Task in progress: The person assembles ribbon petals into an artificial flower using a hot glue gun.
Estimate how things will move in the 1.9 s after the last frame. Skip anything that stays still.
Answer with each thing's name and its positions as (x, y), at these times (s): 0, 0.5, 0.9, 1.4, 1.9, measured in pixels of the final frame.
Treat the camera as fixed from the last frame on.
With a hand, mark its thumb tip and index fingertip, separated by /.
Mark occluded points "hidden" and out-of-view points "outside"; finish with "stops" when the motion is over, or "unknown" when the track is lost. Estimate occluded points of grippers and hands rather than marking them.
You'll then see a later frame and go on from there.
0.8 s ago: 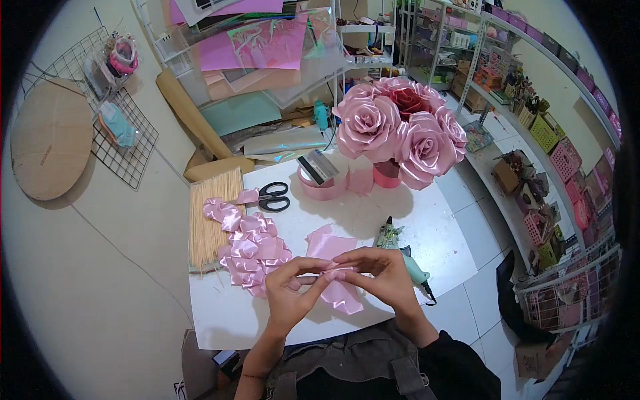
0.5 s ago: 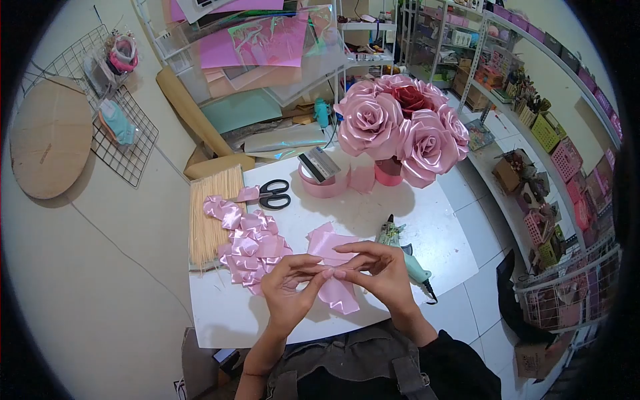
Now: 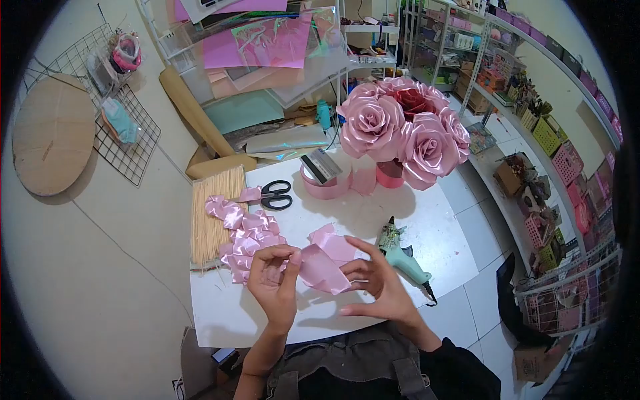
pink satin ribbon piece: (322, 269) (352, 276) (349, 284) (343, 284) (342, 287)
left hand: (300, 256)/(287, 251) (347, 307)/(340, 249) (340, 291)/(338, 259) (339, 281)/(339, 267) (334, 276)/(333, 272)
right hand: (341, 309)/(348, 243) (367, 264)/(377, 234) (360, 277)/(354, 264) (348, 282)/(347, 269) (347, 275)/(344, 268)

